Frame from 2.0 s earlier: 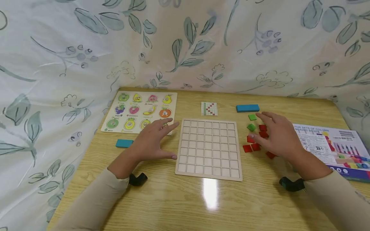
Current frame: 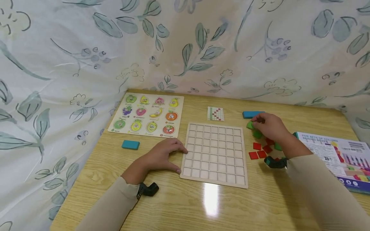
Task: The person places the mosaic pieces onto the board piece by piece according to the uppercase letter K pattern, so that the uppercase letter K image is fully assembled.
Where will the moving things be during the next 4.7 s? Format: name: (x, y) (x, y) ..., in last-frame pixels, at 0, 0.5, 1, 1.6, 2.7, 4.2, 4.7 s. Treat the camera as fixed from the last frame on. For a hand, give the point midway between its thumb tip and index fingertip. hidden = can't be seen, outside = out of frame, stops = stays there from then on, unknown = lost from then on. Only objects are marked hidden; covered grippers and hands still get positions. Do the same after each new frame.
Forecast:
green square mosaic tile: (250, 126) (226, 123) (209, 124) (201, 126) stops
right hand: (254, 122) (230, 120) (211, 121) (202, 122) (202, 124) (207, 122) (231, 122)

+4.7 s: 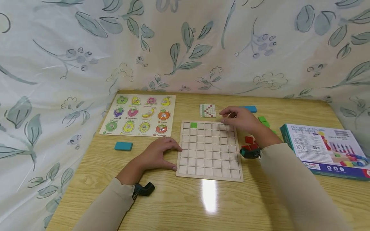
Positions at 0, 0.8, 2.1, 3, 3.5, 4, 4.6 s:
green square mosaic tile: (249, 129) (249, 128) (247, 128) (233, 125) (218, 127) (203, 129) (193, 131)
left hand: (181, 161) (182, 154) stops
right hand: (223, 118) (250, 126) (248, 125) (235, 122) (220, 124) (204, 125) (193, 128)

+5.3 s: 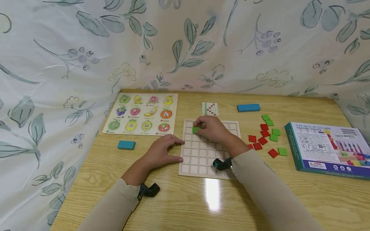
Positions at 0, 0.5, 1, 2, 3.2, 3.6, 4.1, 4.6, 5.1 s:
green square mosaic tile: (283, 151) (283, 151) (283, 151) hidden (284, 150) (284, 149) (281, 145) (264, 140) (245, 140)
right hand: (196, 130) (196, 131) (196, 131) (241, 137) (279, 153) (279, 154) (278, 149) (261, 143) (242, 142)

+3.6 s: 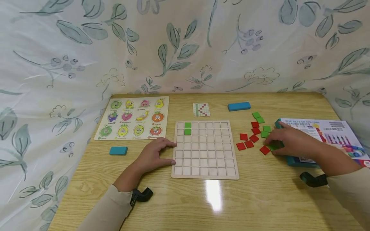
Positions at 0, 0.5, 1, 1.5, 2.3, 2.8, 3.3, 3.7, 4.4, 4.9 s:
green square mosaic tile: (274, 146) (271, 142) (253, 138) (234, 139) (208, 138) (194, 137) (187, 139) stops
right hand: (270, 151) (268, 146) (251, 140) (232, 140) (207, 139) (192, 138) (184, 140) (184, 141) (187, 139) (198, 132)

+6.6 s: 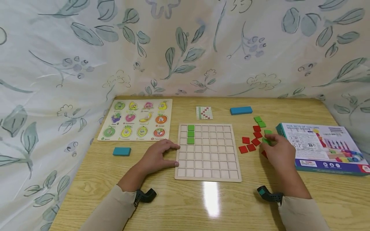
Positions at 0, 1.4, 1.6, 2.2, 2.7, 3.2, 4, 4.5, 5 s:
green square mosaic tile: (266, 141) (259, 137) (249, 136) (228, 134) (213, 135) (199, 141) (192, 147) stops
right hand: (266, 139) (260, 137) (251, 137) (230, 134) (214, 136) (200, 143) (192, 148) stops

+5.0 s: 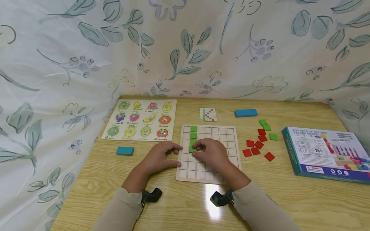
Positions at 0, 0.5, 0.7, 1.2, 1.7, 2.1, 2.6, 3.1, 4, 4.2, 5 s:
green square mosaic tile: (273, 137) (273, 137) (273, 137) (273, 137) (273, 137) (273, 137) (273, 139) (270, 143) (270, 144) (269, 144) (259, 144)
right hand: (193, 152) (197, 148) (205, 143) (233, 134) (259, 130) (269, 132) (272, 138) (271, 141) (270, 143) (269, 143) (260, 143)

